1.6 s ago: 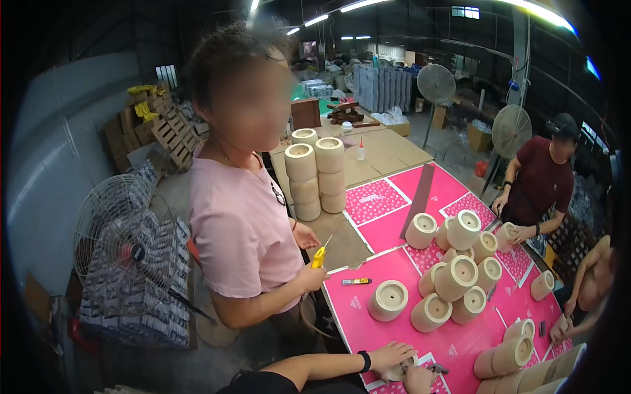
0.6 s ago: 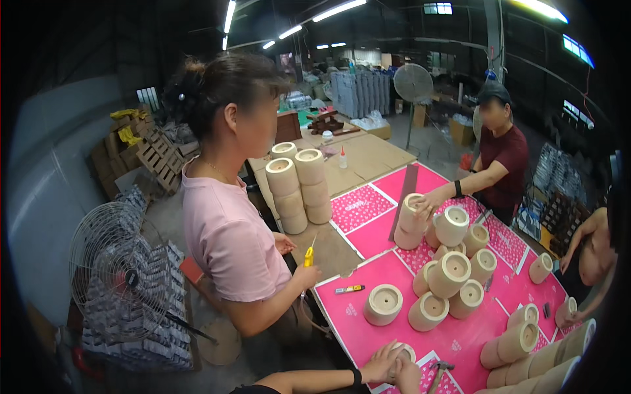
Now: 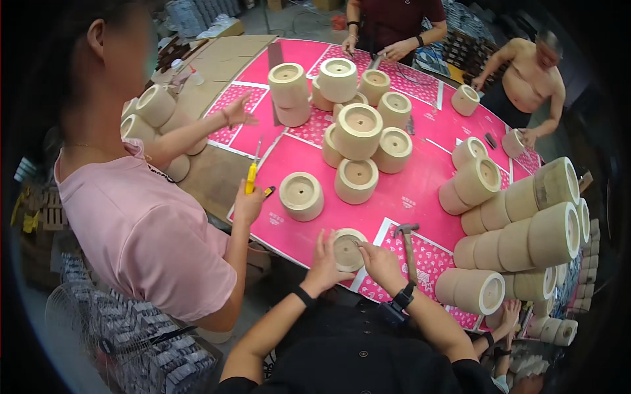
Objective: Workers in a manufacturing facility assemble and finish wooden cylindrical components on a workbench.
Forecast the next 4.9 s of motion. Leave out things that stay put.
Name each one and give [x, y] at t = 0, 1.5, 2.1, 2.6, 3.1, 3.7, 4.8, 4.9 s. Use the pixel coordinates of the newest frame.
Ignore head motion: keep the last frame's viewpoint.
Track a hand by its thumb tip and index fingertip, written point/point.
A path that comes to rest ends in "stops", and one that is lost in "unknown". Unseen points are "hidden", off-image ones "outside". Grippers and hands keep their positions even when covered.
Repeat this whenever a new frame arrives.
wooden cylinder with recessed top: [346, 251] [356, 265] [356, 264] [359, 263] stops
left hand: [353, 275]/[330, 230] [362, 288]/[340, 245] [361, 285]/[339, 248] unknown
right hand: [364, 251]/[363, 247] [360, 265]/[352, 256] [356, 279]/[353, 269] [357, 287]/[356, 274] [355, 271]/[354, 273] [368, 282]/[369, 279] [374, 272]/[374, 269] [370, 278]/[372, 275]

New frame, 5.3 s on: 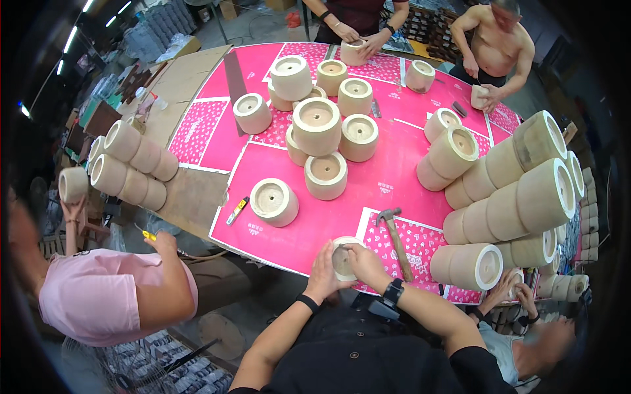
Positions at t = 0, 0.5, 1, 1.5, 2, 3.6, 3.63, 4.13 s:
wooden cylinder with recessed top: [346, 259] [348, 259] [349, 258] [349, 258] [351, 259] [369, 262] stops
left hand: [354, 283]/[331, 241] [352, 283]/[332, 241] [352, 281]/[330, 241] [353, 281]/[330, 241] [355, 280]/[333, 243] [369, 285]/[357, 242] [368, 284]/[356, 241] [365, 284]/[348, 241]
right hand: [350, 250]/[347, 250] [362, 265]/[362, 261] [350, 254]/[344, 252] [357, 273]/[352, 268] [355, 277]/[352, 275] [373, 281]/[371, 282] [368, 283]/[366, 286] [354, 272]/[352, 265]

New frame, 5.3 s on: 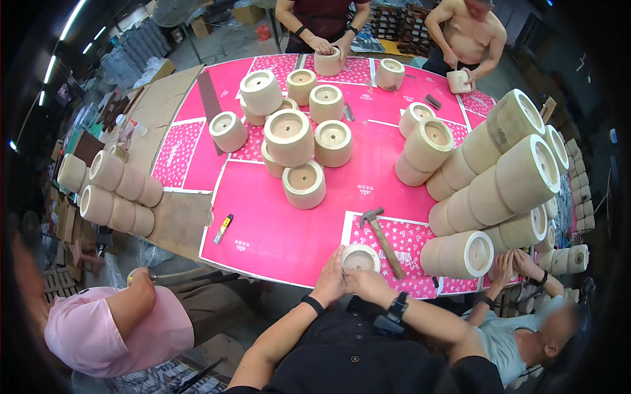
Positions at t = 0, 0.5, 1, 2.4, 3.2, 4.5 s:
wooden cylinder with recessed top: [359, 264] [359, 266] [358, 265] [260, 235] [247, 231] [247, 231]
small metal scraper blade: hidden [370, 279] hidden hidden hidden [391, 298]
left hand: [358, 287]/[340, 247] [363, 285]/[349, 246] [373, 282]/[354, 244] [285, 246]/[256, 212] [295, 319]/[285, 305] [437, 279]/[461, 250]
right hand: [349, 276]/[346, 269] [375, 285]/[372, 280] [364, 269]/[358, 263] [354, 286]/[343, 284] [353, 272]/[349, 269] [391, 305]/[390, 301]

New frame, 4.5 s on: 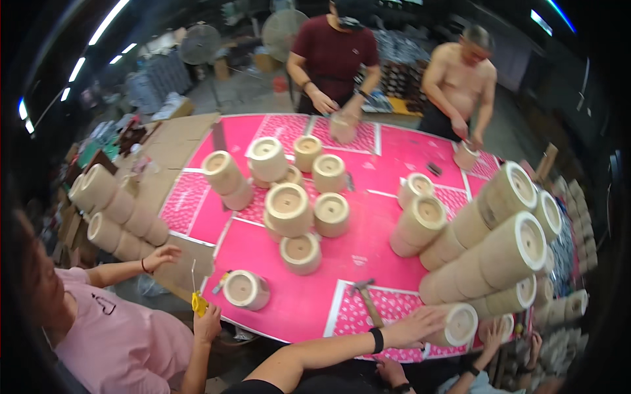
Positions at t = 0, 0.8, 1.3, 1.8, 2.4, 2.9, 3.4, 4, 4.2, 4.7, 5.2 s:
wooden cylinder with recessed top: [453, 324] [413, 325] [323, 318] [327, 319] [327, 322] [328, 325] [329, 325] [341, 332] [344, 332] [342, 332] [347, 330]
small metal scraper blade: [378, 360] [374, 353] [371, 347] [358, 334] [342, 317] hidden hidden [353, 328] hidden hidden hidden
left hand: [420, 346]/[445, 320] [399, 351]/[409, 333] [324, 342]/[322, 327] [327, 338]/[324, 302] [322, 344]/[308, 301] [334, 343]/[311, 308] [332, 343]/[317, 309] [336, 351]/[319, 310] [339, 353]/[331, 314] [340, 352]/[331, 314] [345, 351]/[333, 316]
right hand: [377, 366]/[377, 361] [382, 372]/[382, 369] [375, 352]/[375, 346] [337, 333]/[338, 332] [344, 320]/[342, 316] [337, 339]/[336, 338] [342, 340]/[345, 337] [353, 333]/[348, 330] [342, 330]/[338, 328] [348, 336]/[341, 331] [345, 350]/[346, 347]

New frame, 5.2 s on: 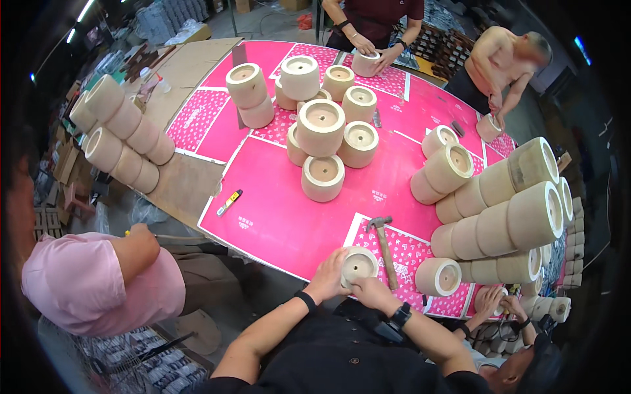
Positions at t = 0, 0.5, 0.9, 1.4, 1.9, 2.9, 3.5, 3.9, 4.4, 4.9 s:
wooden cylinder with recessed top: [358, 267] [356, 268] [364, 277] stops
left hand: [352, 291]/[345, 250] [351, 291]/[343, 251] [362, 297]/[347, 252] [355, 297]/[355, 255] [353, 299]/[352, 255] [353, 299]/[351, 255] [356, 300]/[354, 255] [355, 298]/[354, 257] [355, 299]/[352, 256] [365, 300]/[355, 260]
right hand: [353, 289]/[353, 286] [363, 286]/[367, 286] [376, 273]/[373, 271] [354, 289]/[350, 282] [369, 280]/[369, 273] [363, 288]/[363, 289] [356, 276]/[357, 276] [357, 287]/[355, 283] [367, 281]/[367, 273] [373, 278]/[367, 280]

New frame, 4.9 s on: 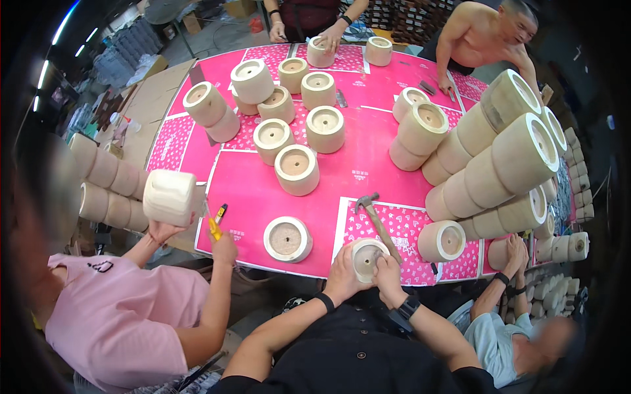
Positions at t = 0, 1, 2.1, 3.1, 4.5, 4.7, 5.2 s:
wooden cylinder with recessed top: [368, 261] [371, 262] [324, 227] [304, 230] hidden [335, 227] [428, 276]
small metal scraper blade: hidden hidden [401, 283] [455, 282] [425, 313] [417, 313] hidden
left hand: [373, 283]/[352, 244] [373, 286]/[352, 244] [324, 253]/[296, 202] [278, 210]/[263, 186] [289, 218]/[286, 212] [322, 224]/[319, 215] [433, 255]/[429, 247]
right hand: [376, 259]/[370, 262] [371, 258]/[367, 258] [398, 287]/[396, 284] [447, 305]/[451, 294] [422, 318]/[422, 314] [415, 318]/[414, 314] [420, 320]/[412, 324]

